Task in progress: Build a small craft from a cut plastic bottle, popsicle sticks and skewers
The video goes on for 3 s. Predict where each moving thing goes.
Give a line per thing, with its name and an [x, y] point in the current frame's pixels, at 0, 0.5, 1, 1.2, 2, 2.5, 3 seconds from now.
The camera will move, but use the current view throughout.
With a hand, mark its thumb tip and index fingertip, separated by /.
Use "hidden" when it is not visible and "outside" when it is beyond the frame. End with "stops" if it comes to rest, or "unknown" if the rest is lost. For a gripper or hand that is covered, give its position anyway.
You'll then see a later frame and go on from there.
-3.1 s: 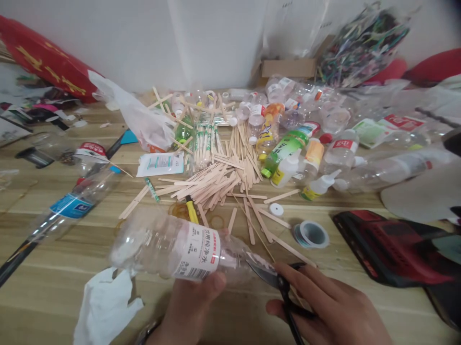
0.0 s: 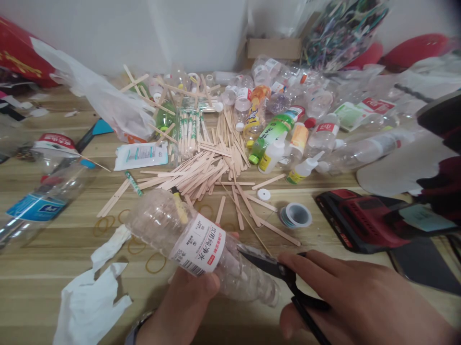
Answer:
clear plastic bottle with red and white label: [199, 245] [208, 251] [218, 260] [217, 263] [211, 253] [214, 253] [219, 262]
black scissors: [290, 280] [291, 280] [285, 270] [288, 264] [283, 271] [283, 270] [279, 271]
left hand: [219, 244]/[229, 235] [227, 261]/[234, 240] [205, 246]/[230, 245] [204, 244]/[231, 245] [207, 258]/[227, 242] [207, 258]/[228, 241] [214, 247]/[231, 266]
right hand: [284, 288]/[279, 267] [298, 295]/[282, 266] [302, 267]/[278, 254] [283, 273]/[274, 250] [286, 276]/[272, 267] [308, 277]/[276, 260] [295, 277]/[277, 257]

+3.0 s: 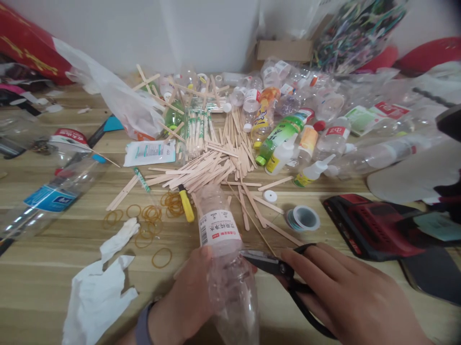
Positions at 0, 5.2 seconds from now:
clear plastic bottle with red and white label: [226, 261] [224, 309]
black scissors: [287, 272] [302, 300]
left hand: [221, 245]/[237, 265] [235, 261]/[254, 322]
right hand: [304, 279]/[284, 259] [297, 306]/[306, 286]

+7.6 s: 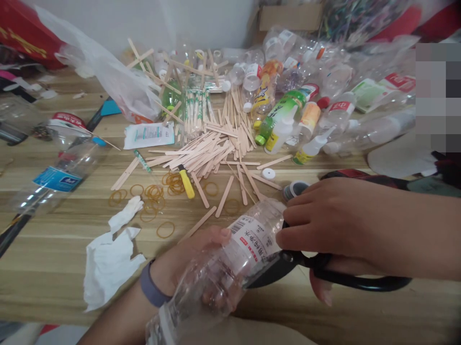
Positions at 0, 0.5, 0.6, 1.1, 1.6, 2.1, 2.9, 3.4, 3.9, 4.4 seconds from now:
clear plastic bottle with red and white label: [222, 268] [222, 269] [221, 269] [222, 256] [221, 256] [222, 258] [224, 263] [221, 254] [222, 258] [223, 262]
black scissors: [297, 259] [295, 260] [294, 259] [292, 267] [296, 258] [301, 261] [296, 260] [299, 253] [299, 260] [295, 257]
left hand: [234, 232]/[249, 276] [230, 233]/[248, 266] [229, 234]/[248, 267] [221, 224]/[245, 251] [223, 219]/[245, 253] [228, 227]/[245, 249] [227, 223]/[247, 257] [221, 223]/[244, 256] unknown
right hand: [294, 255]/[301, 256] [289, 265]/[296, 256] [287, 265]/[295, 255] [284, 272]/[275, 263] [287, 274]/[283, 251] [295, 267]/[294, 261] [296, 254]/[292, 261] [291, 272]/[288, 258] [300, 280]/[293, 256] [291, 250]/[300, 251]

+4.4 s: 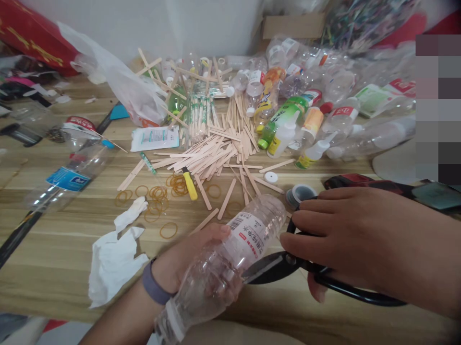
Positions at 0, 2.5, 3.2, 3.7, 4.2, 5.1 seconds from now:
clear plastic bottle with red and white label: [225, 264] [209, 232] [219, 219] [186, 239] [192, 187] [204, 183]
black scissors: [297, 261] [273, 246] [265, 221] [291, 221] [318, 216] [302, 240]
left hand: [231, 228]/[248, 260] [210, 204]/[247, 276] [210, 221]/[245, 228] [149, 257]/[225, 239] [162, 179]/[227, 177] [185, 186]/[224, 175]
right hand: [293, 254]/[302, 255] [269, 262]/[251, 220] [250, 241]/[260, 192] [283, 221]/[281, 189] [303, 209]/[279, 194] [287, 244]/[276, 208]

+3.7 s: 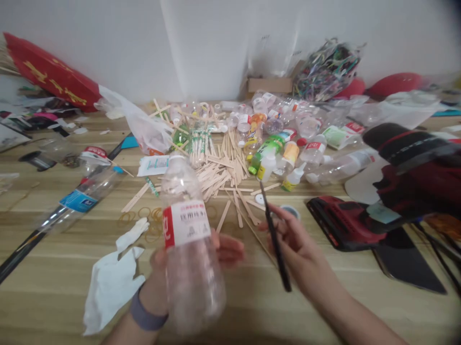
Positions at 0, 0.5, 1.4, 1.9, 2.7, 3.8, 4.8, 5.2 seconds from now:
clear plastic bottle with red and white label: [189, 244] [195, 203] [203, 202] [201, 199] [191, 197] [191, 207] [195, 206] [193, 204]
black scissors: [274, 235] [295, 230] [282, 250] [286, 246] [283, 232] [259, 263] [254, 268] [256, 275]
left hand: [162, 256]/[218, 247] [177, 196]/[219, 196] [188, 204]/[219, 196] [183, 201]/[218, 195] [176, 195]/[204, 194] [175, 197]/[193, 193] [187, 199]/[204, 196] [191, 197]/[205, 200]
right hand: [267, 234]/[265, 208] [282, 224]/[265, 212] [273, 256]/[261, 223] [269, 240]/[261, 216] [269, 229]/[258, 231] [236, 253]/[244, 265] [235, 250]/[237, 260] [237, 256]/[238, 267]

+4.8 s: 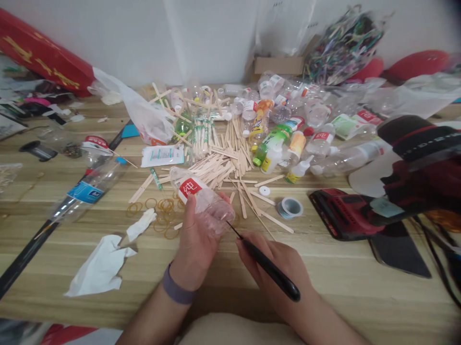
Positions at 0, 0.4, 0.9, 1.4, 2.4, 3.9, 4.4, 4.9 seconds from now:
clear plastic bottle with red and white label: [202, 199] [201, 198] [203, 201] [199, 202] [196, 195] [193, 194] stops
black scissors: [261, 259] [263, 265] [261, 269] [265, 274] [257, 239] [255, 237] [254, 238] [254, 243]
left hand: [194, 193]/[211, 190] [198, 192]/[212, 194] [198, 194]/[212, 195] [195, 194]/[208, 194] [203, 191]/[213, 194] [203, 187]/[211, 192] [201, 189]/[212, 191] [198, 190]/[210, 192]
right hand: [244, 243]/[244, 250] [246, 250]/[245, 256] [249, 257]/[250, 262] [249, 258]/[249, 260] [244, 237]/[243, 246] [234, 228]/[234, 239] [232, 224]/[227, 233] [229, 224]/[230, 242]

